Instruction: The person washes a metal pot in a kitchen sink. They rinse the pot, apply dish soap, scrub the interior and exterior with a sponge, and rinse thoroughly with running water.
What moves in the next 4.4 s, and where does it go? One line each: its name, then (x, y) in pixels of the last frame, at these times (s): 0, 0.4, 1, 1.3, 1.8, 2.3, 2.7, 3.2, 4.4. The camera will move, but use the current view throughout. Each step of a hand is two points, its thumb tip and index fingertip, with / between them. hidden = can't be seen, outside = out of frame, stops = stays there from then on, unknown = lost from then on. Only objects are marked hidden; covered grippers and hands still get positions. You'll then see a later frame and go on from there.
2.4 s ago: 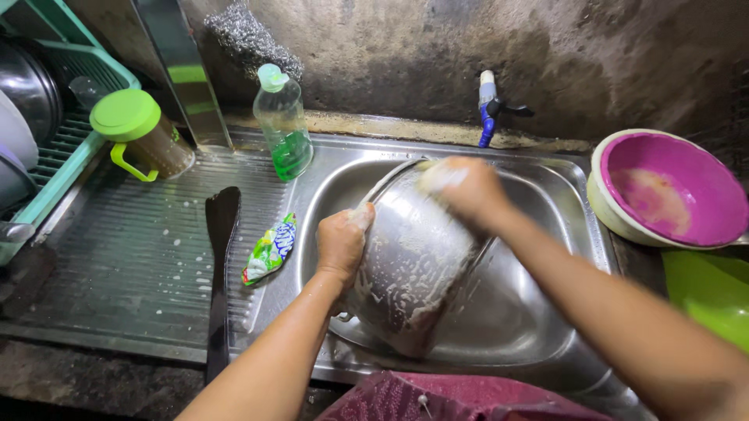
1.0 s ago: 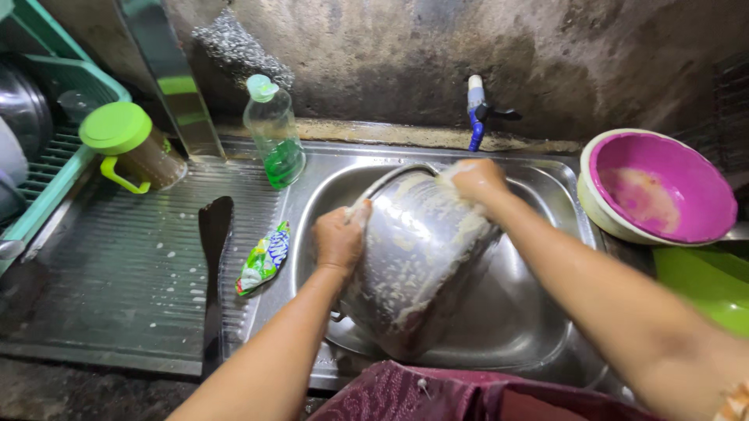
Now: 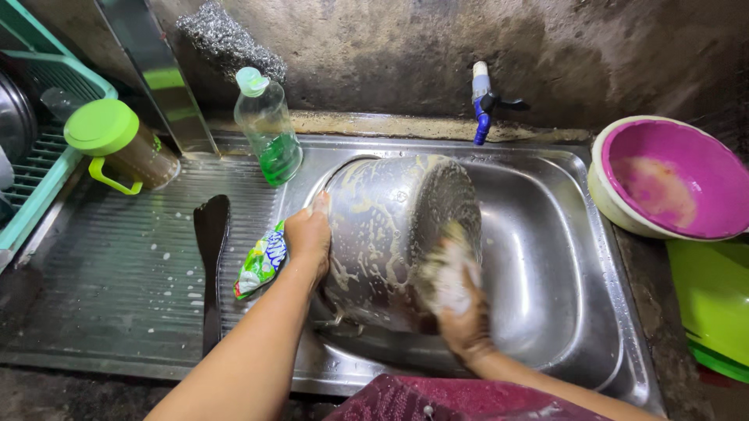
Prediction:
metal pot with two handles: (396, 243) (398, 242) (416, 269) (461, 260) (471, 226) (459, 237) stops
yellow-green scouring sponge: (446, 269) (422, 148) (604, 153) (692, 162) (655, 183) stops
left hand: (324, 195)/(331, 212) (324, 192)/(333, 210) (466, 208)/(444, 207) (487, 269)/(492, 267) (470, 305)/(468, 303) (447, 338)/(464, 298) (448, 191)/(452, 198) (462, 170)/(478, 169) (472, 169)/(484, 165)
right hand: (439, 281)/(451, 243) (431, 159)/(427, 139) (634, 112)/(609, 111) outside (566, 97)/(578, 73) (528, 111)/(523, 115) (481, 187)/(481, 183) (472, 176)/(472, 172) (476, 171)/(472, 167)

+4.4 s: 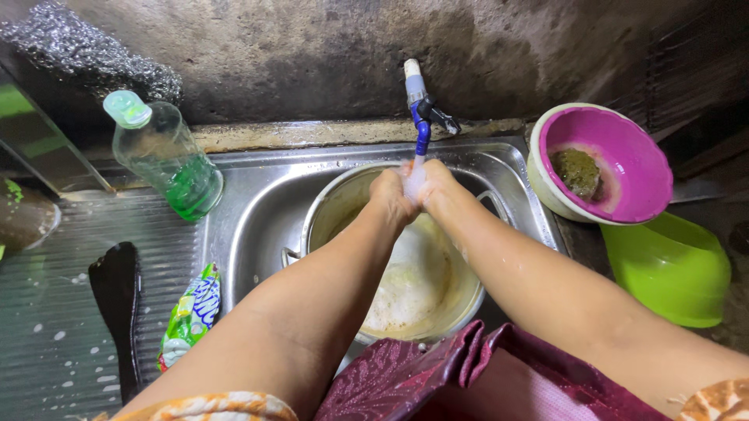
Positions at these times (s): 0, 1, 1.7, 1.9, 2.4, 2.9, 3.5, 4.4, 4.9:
metal pot with two handles: (398, 255) (398, 255) (392, 260) (375, 264) (338, 265) (336, 266) (337, 276) (341, 271) (353, 261)
black tap handle: (441, 118) (441, 118) (441, 118) (441, 118) (441, 118) (441, 118) (423, 118) (434, 115) (434, 115)
left hand: (402, 173)/(414, 168) (398, 196)/(399, 201) (286, 252)/(287, 260) (290, 198)/(287, 194) (266, 189)/(276, 175) (283, 202)/(287, 187) (298, 194)/(301, 182) (310, 180)/(306, 169) (307, 141)/(287, 139)
right hand: (406, 173)/(401, 168) (420, 194)/(414, 195) (490, 225)/(492, 224) (477, 235)/(474, 242) (443, 271)/(458, 279) (325, 266)/(321, 252) (415, 149)/(426, 143) (358, 311)/(363, 301) (423, 210)/(410, 212)

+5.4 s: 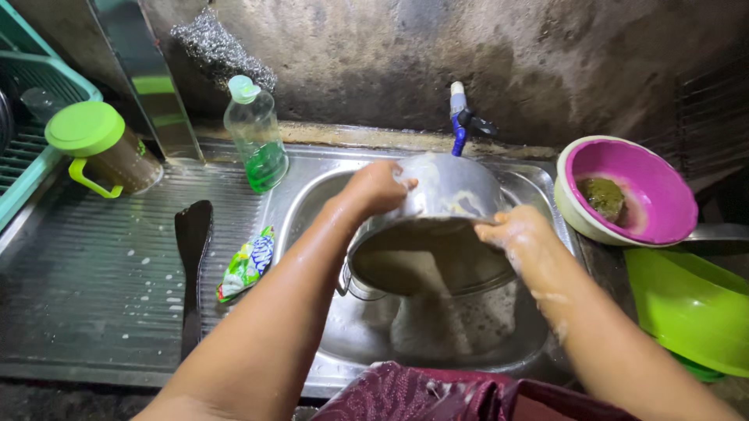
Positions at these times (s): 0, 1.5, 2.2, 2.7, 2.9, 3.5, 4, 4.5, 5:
metal pot with two handles: (431, 225) (432, 239) (430, 243) (433, 246) (434, 243) (416, 242) (423, 242) (433, 247) (435, 248)
left hand: (414, 182)/(398, 171) (372, 212)/(360, 201) (368, 214)/(359, 203) (363, 209)/(361, 200) (363, 207)/(363, 201) (462, 216)/(471, 191) (398, 191)/(373, 183) (382, 196)/(375, 190) (386, 195)/(379, 189)
right hand: (478, 233)/(474, 236) (390, 215)/(391, 197) (395, 227)/(394, 199) (392, 203)/(403, 185) (403, 269)/(397, 236) (468, 226)/(476, 203) (472, 227)/(481, 200) (409, 215)/(415, 183) (401, 208)/(412, 184)

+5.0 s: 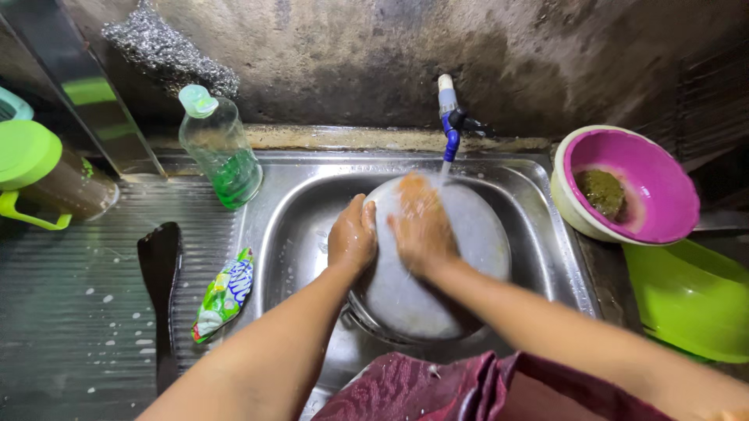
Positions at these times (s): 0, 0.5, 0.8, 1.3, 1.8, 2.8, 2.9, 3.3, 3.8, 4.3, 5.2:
metal pot with two handles: (428, 260) (414, 250) (418, 251) (397, 262) (442, 261) (443, 256) (445, 256) (448, 254) (422, 255) (416, 265) (391, 267)
left hand: (370, 204)/(361, 196) (448, 222)/(454, 190) (391, 194)/(364, 183) (324, 251)/(326, 262) (418, 300)/(381, 297) (405, 212)/(395, 189) (398, 208)/(385, 188) (405, 202)/(378, 193) (376, 242)/(342, 246) (342, 210)/(328, 232) (297, 222)/(310, 231)
right hand: (389, 220)/(399, 191) (448, 240)/(463, 207) (452, 223)/(490, 196) (432, 190)/(438, 185) (426, 174)/(447, 183) (461, 196)/(479, 176) (447, 188)/(464, 176) (477, 262)/(483, 223) (462, 206)/(479, 181) (447, 230)/(466, 191) (490, 224)/(472, 235)

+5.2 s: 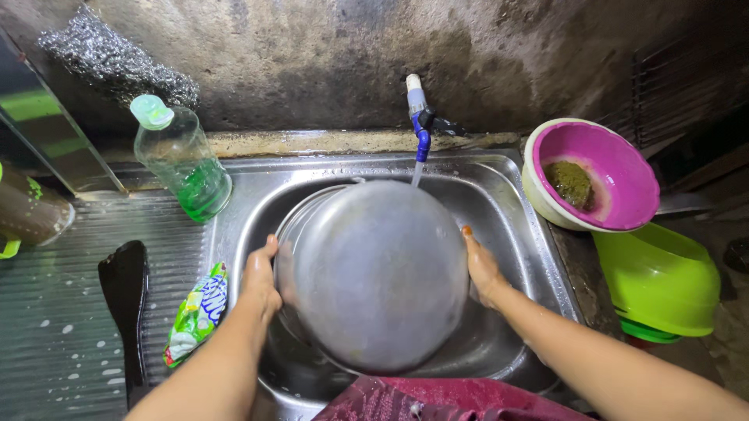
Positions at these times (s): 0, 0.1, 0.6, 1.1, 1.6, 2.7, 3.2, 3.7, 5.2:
metal pot with two handles: (374, 276) (378, 275) (372, 271) (350, 283) (405, 269) (404, 273) (412, 274) (366, 252) (339, 276)
left hand: (274, 239)/(287, 247) (274, 253)/(286, 256) (273, 306)/(293, 297) (265, 301)/(295, 286) (279, 225)/(304, 239) (403, 188)/(414, 183) (323, 250)/(297, 257) (312, 201)/(305, 199) (286, 206)/(282, 193)
right hand: (469, 228)/(452, 239) (471, 224)/(446, 236) (444, 200)/(429, 207) (430, 207)/(416, 216) (391, 276)/(416, 258) (440, 131)/(440, 124) (496, 246)/(504, 229) (465, 253)/(457, 248) (343, 331)/(331, 320)

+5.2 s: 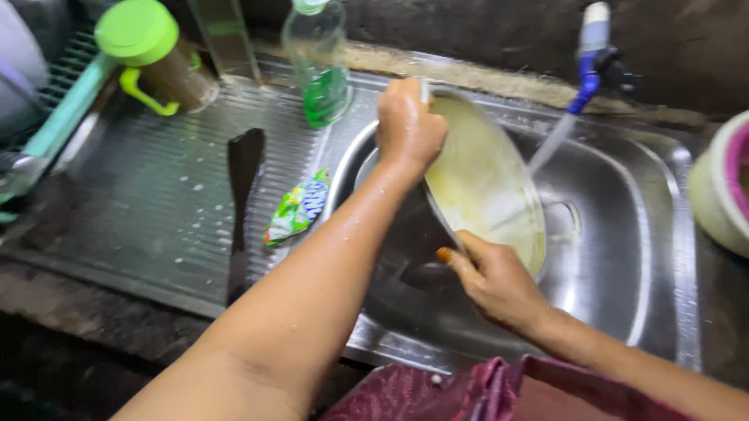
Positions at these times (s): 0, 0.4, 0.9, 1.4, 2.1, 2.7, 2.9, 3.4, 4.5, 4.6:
metal pot with two handles: (456, 201) (457, 226) (511, 241) (590, 246) (554, 262) (463, 215) (455, 195) (453, 187) (432, 201) (432, 206)
left hand: (430, 113)/(429, 99) (481, 55)/(455, 66) (483, 98)/(446, 125) (480, 210)/(482, 215) (440, 217)/(444, 221) (417, 92)/(409, 108) (421, 87)/(405, 102) (426, 105)/(421, 92) (426, 122)/(440, 77) (427, 121)/(442, 81)
right hand: (450, 251)/(439, 239) (537, 182)/(516, 185) (524, 197)/(524, 200) (594, 237)/(586, 237) (696, 224)/(681, 213) (582, 279)/(572, 267) (551, 277)/(533, 261) (511, 281)/(494, 265) (393, 218)/(392, 212) (408, 191)/(407, 185)

